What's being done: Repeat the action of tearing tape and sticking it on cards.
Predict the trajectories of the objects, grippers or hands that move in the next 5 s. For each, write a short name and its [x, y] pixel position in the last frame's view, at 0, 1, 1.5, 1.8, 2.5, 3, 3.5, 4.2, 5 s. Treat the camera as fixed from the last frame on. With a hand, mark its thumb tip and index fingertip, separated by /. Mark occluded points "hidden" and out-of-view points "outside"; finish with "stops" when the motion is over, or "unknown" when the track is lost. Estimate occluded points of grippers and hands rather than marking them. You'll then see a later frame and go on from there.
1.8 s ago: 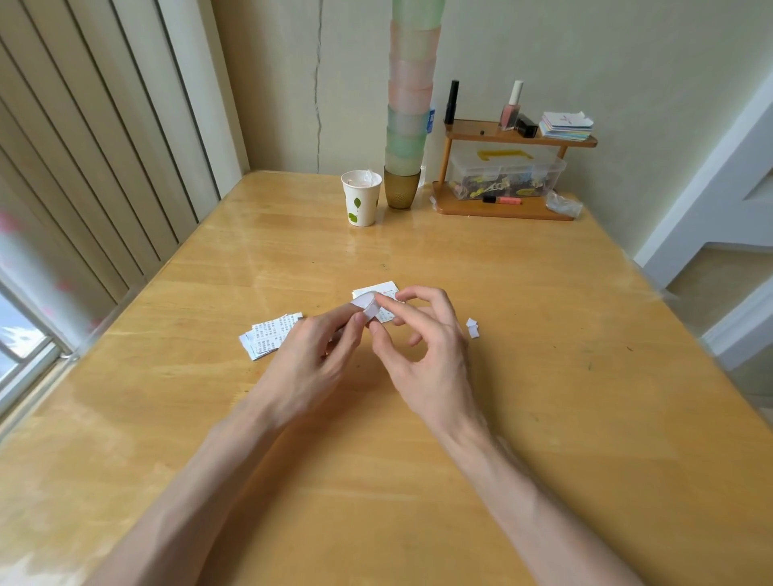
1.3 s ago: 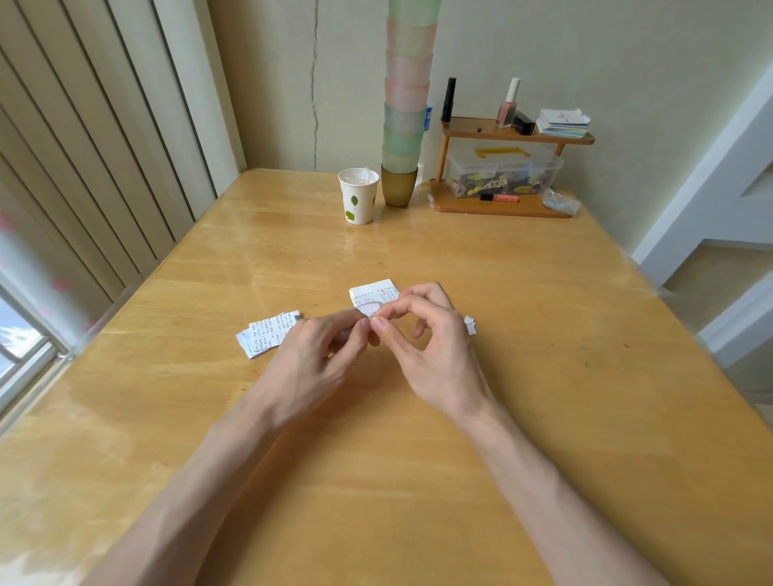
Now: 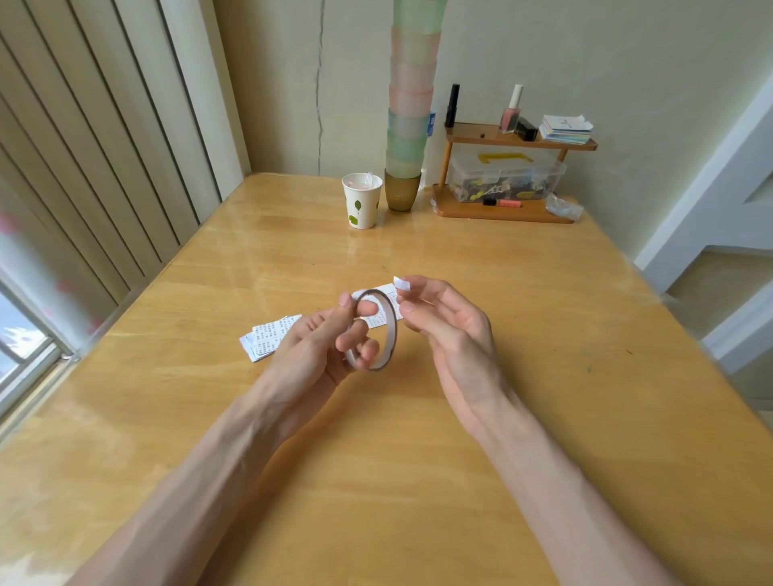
white tape roll: [372, 330] [314, 308] [319, 312] [323, 315] [322, 316] [323, 315] [324, 317] [336, 323] [332, 318]
small piece of tape: [401, 284] [372, 298] [367, 300] [368, 300] [366, 300] [366, 302] [366, 301] [386, 304] [385, 310]
left hand: [351, 291]/[383, 316] [368, 296]/[361, 309] [366, 303]/[365, 314] [370, 301]/[368, 320] [368, 304]/[367, 320] [365, 306]/[363, 324] [370, 305]/[369, 320] [376, 312]/[371, 326] [378, 310]/[371, 326]
right hand: [404, 307]/[399, 286] [409, 308]/[381, 322] [404, 311]/[378, 303] [397, 307]/[374, 296] [395, 307]/[373, 294] [403, 311]/[379, 303] [396, 308]/[371, 297] [396, 312]/[389, 309] [395, 314]/[378, 317]

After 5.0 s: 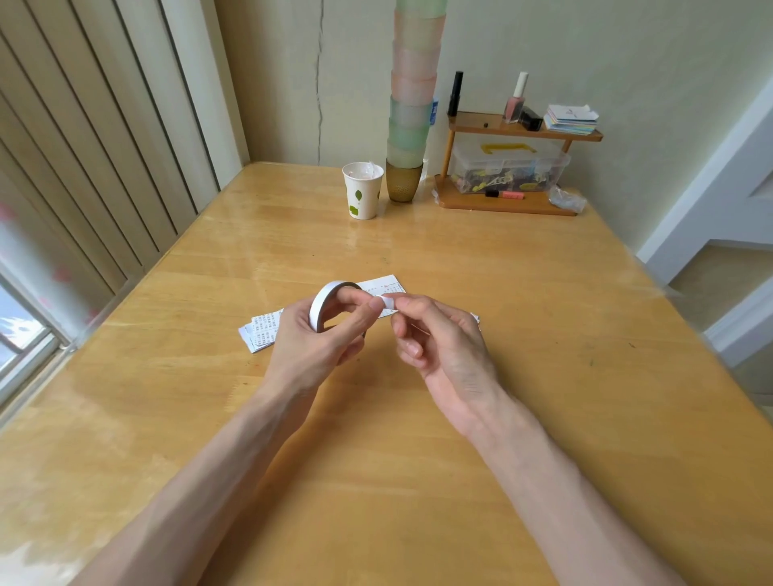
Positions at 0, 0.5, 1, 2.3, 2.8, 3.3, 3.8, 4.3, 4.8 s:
white tape roll: [333, 308] [319, 301] [323, 305] [325, 305] [325, 307] [325, 307] [325, 309] [335, 316] [324, 306]
small piece of tape: [386, 301] [375, 294] [370, 297] [365, 299] [371, 303] [367, 294] [363, 297] [373, 298] [368, 293]
left hand: [380, 301]/[372, 317] [378, 296]/[370, 307] [373, 301]/[369, 315] [364, 308]/[365, 320] [362, 306]/[363, 317] [370, 297]/[367, 309] [360, 306]/[363, 313] [368, 297]/[364, 314] [368, 298]/[368, 307]
right hand: [397, 305]/[379, 308] [411, 300]/[372, 302] [398, 304]/[366, 300] [397, 305]/[365, 297] [402, 304]/[371, 305] [400, 306]/[369, 294] [391, 313]/[363, 297] [404, 301]/[371, 302] [399, 304]/[368, 293]

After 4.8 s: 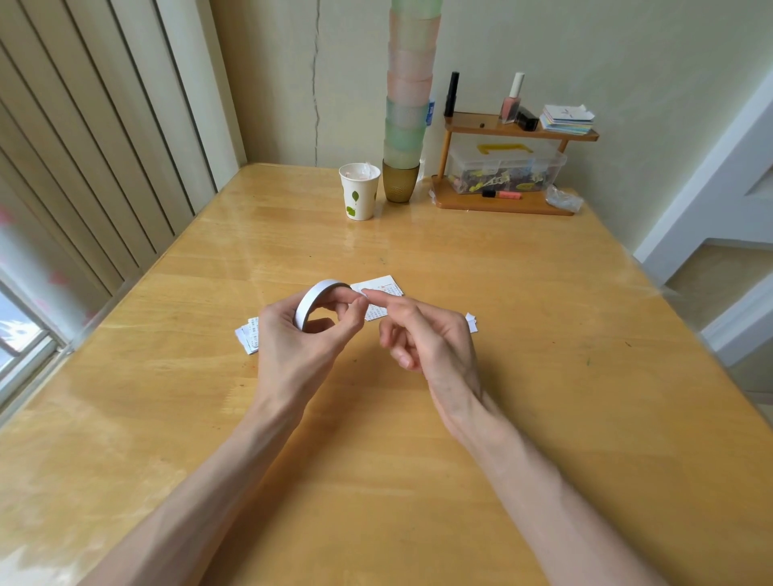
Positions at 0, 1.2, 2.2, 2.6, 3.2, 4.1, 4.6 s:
white tape roll: [320, 307] [323, 309] [333, 318] [333, 317] [327, 320] [334, 319] [339, 320]

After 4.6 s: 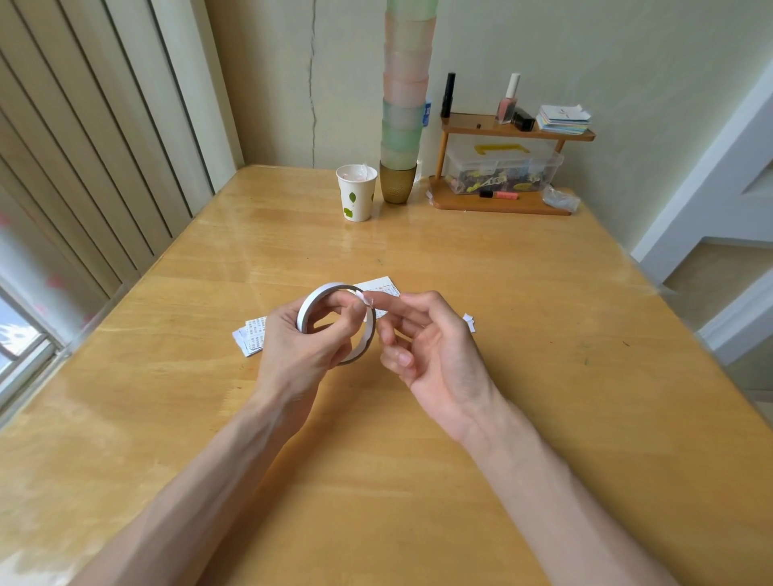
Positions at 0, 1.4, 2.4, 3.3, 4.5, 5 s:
white tape roll: [336, 321] [337, 333] [319, 321] [302, 308] stops
white card with printed text: [378, 298] [378, 298] [378, 298] [367, 301] [394, 355] [395, 363]
left hand: [363, 301]/[359, 315] [371, 311]/[372, 320] [345, 292]/[352, 302] [339, 294]/[340, 293] [331, 291]/[341, 287] [336, 287]/[344, 295]
right hand: [399, 299]/[360, 305] [380, 314]/[391, 274] [439, 319]/[430, 288] [368, 302]/[384, 268] [409, 343]/[409, 306] [404, 340]/[401, 308]

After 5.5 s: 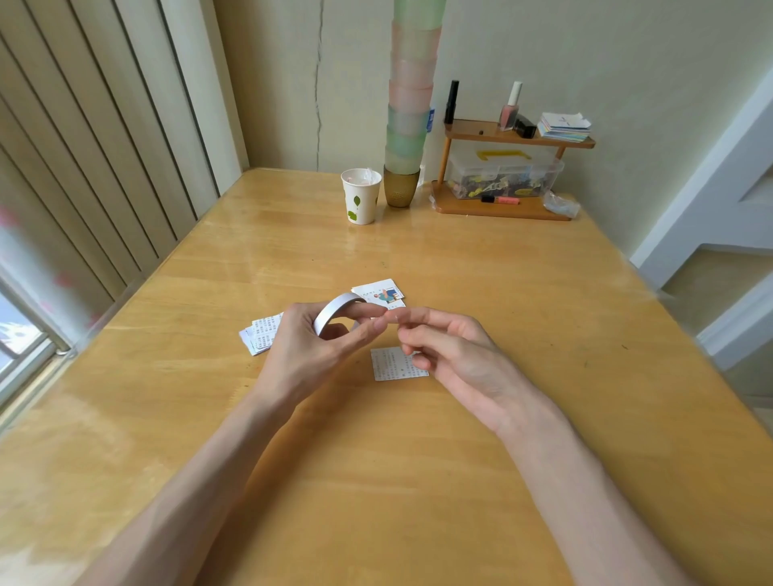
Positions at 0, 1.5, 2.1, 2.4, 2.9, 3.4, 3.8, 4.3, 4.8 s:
white tape roll: [337, 314] [341, 325] [346, 327] [347, 329] [324, 309] [346, 330] [348, 328] [361, 346] [360, 346]
small piece of tape: [389, 315] [388, 317] [390, 327] [395, 323] [402, 325] [399, 353] [399, 358] hidden hidden
left hand: [384, 315]/[386, 316] [379, 321]/[371, 337] [383, 327]/[375, 341] [379, 320]/[385, 325] [357, 304]/[360, 294] [367, 346]/[376, 337] [371, 350]/[381, 337] [381, 370]/[402, 342] [380, 366]/[397, 347]
right hand: [399, 337]/[383, 329] [405, 323]/[395, 315] [395, 326]/[395, 328] [403, 323]/[402, 327] [411, 324]/[406, 328] [411, 333]/[399, 356] [416, 340]/[402, 360] stops

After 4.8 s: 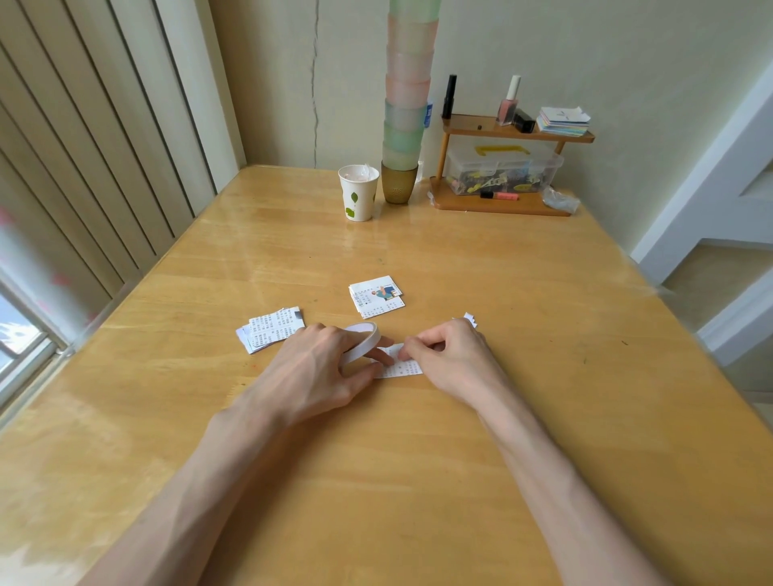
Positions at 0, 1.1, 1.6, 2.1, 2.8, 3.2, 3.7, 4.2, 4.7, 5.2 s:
white tape roll: [358, 343] [355, 339] [348, 328] [342, 329] [332, 325] stops
left hand: [377, 363]/[394, 344] [384, 361]/[388, 343] [387, 353]/[383, 335] [391, 364]/[371, 355] stops
right hand: [414, 339]/[405, 360] [390, 347]/[405, 347] [397, 350]/[407, 346] [418, 341]/[412, 336] [437, 343]/[387, 350] [444, 340]/[396, 349] [421, 345]/[400, 347] [402, 352]/[393, 341] [441, 346]/[393, 353] [385, 307]/[394, 288]

